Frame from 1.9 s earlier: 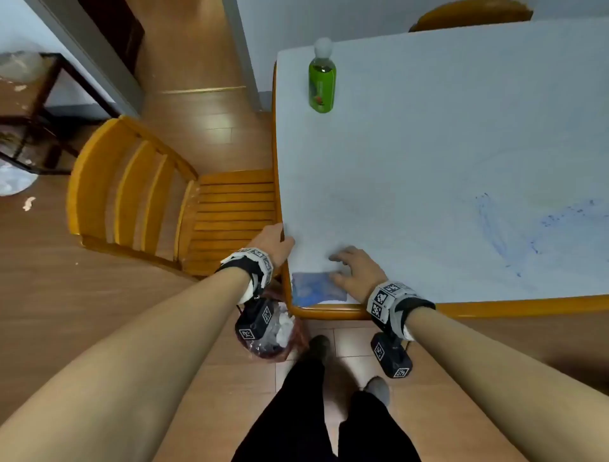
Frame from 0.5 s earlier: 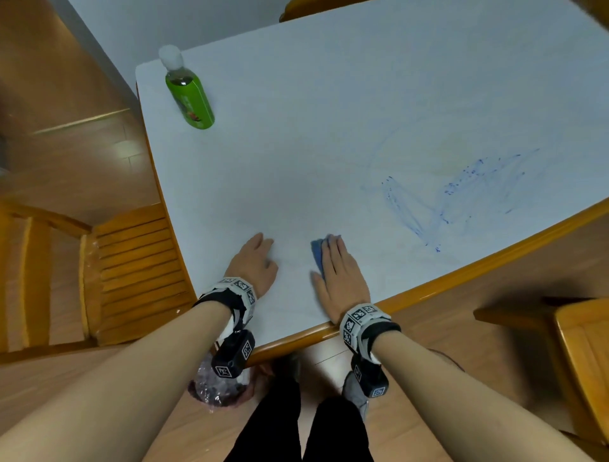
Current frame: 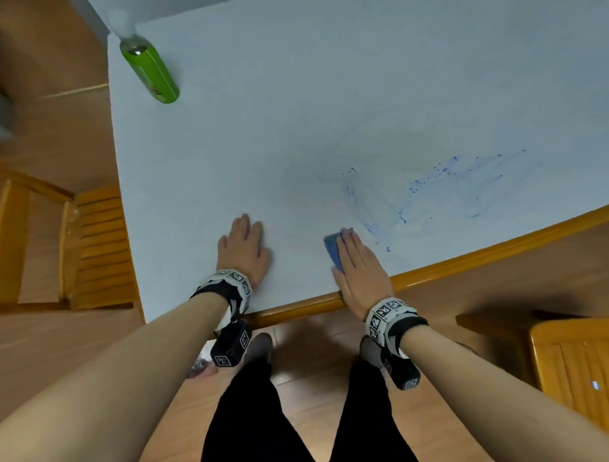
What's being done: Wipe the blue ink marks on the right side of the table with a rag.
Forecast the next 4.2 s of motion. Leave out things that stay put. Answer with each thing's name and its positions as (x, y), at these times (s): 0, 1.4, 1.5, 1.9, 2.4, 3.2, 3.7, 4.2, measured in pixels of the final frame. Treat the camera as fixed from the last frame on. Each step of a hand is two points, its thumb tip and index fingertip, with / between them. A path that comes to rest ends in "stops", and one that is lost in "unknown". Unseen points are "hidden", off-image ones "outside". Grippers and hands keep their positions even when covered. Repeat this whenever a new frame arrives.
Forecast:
blue rag: (338, 250) (510, 220) (546, 209) (538, 174) (483, 195) (585, 173) outside (571, 157)
left hand: (265, 249)/(259, 224) (378, 261)/(332, 229) (380, 260)/(328, 235) (420, 252)/(359, 240) (421, 253)/(361, 241) (455, 237)/(396, 232) (460, 239)/(400, 231) (458, 235)/(400, 228)
right hand: (337, 267)/(343, 238) (501, 233)/(510, 209) (537, 220)/(546, 205) (518, 187)/(538, 171) (481, 211)/(476, 184) (588, 193)/(590, 162) (603, 185)/outside (550, 170)/(574, 155)

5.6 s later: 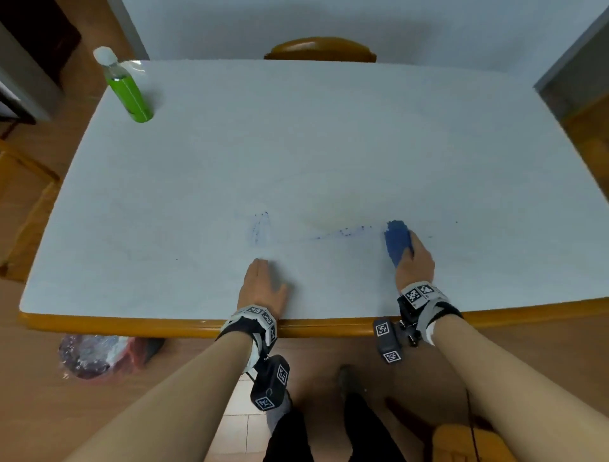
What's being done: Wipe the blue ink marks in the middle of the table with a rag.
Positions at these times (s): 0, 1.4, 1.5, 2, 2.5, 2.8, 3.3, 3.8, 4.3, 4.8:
blue rag: (398, 241) (385, 221) (367, 222) (230, 243) (324, 217) (474, 221) (458, 208) (362, 192) (225, 235) (438, 214)
left hand: (286, 281)/(263, 257) (308, 260)/(293, 236) (281, 261)/(262, 239) (190, 279)/(168, 259) (229, 251)/(216, 225) (335, 237)/(324, 211) (356, 251)/(340, 217) (283, 228)/(251, 210) (205, 237)/(199, 228) (273, 187)/(273, 177)
right hand: (410, 247)/(412, 230) (375, 234)/(390, 215) (358, 235)/(371, 215) (243, 261)/(229, 233) (331, 219)/(327, 202) (477, 231)/(485, 217) (442, 220)/(462, 207) (354, 208)/(363, 188) (250, 244)/(224, 231) (443, 222)/(451, 209)

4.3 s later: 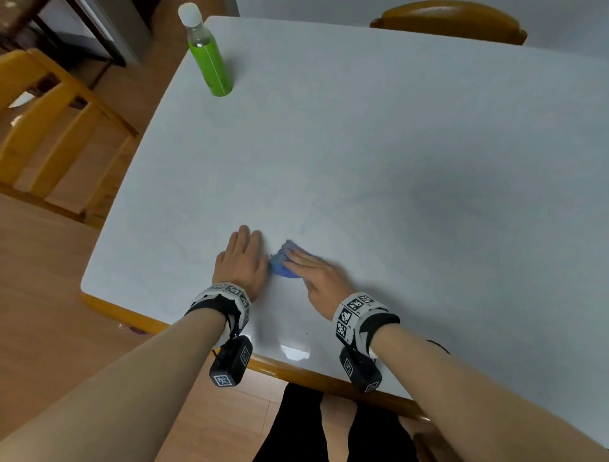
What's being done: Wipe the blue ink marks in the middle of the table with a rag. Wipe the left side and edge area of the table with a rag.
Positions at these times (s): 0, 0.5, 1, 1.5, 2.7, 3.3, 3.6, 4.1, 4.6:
blue rag: (286, 260) (575, 297) (562, 258) (362, 191) (542, 256) (439, 227) (376, 244) (268, 284) (438, 386)
left hand: (265, 258)/(259, 242) (354, 212)/(355, 195) (402, 202)/(402, 189) (286, 208)/(284, 198) (340, 243)/(345, 193) (340, 246)/(348, 193) (339, 237)/(347, 194) (260, 240)/(287, 223) (298, 284)/(337, 256)
right hand: (312, 276)/(286, 255) (582, 312)/(600, 296) (535, 262)/(572, 257) (369, 211)/(366, 186) (511, 266)/(528, 250) (435, 247)/(437, 223) (373, 265)/(373, 242) (272, 315)/(268, 283) (441, 407)/(463, 389)

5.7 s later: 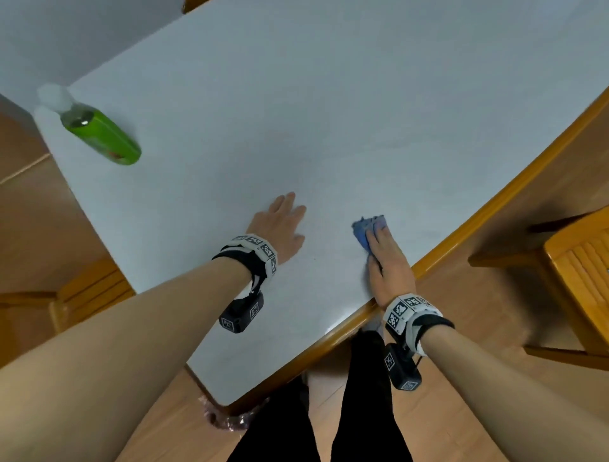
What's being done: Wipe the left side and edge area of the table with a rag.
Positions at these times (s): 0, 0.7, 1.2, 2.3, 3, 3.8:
blue rag: (369, 231) (226, 320) (292, 263) (176, 435) (224, 371) (199, 317)
left hand: (300, 233)/(301, 205) (185, 308)/(171, 271) (196, 335)/(178, 279) (186, 336)/(178, 281) (168, 351)/(181, 288) (151, 326)/(153, 287)
right hand: (373, 255)/(371, 227) (249, 343)/(225, 321) (304, 281)/(292, 254) (199, 450)/(171, 428) (230, 402)/(222, 375) (226, 328)/(200, 312)

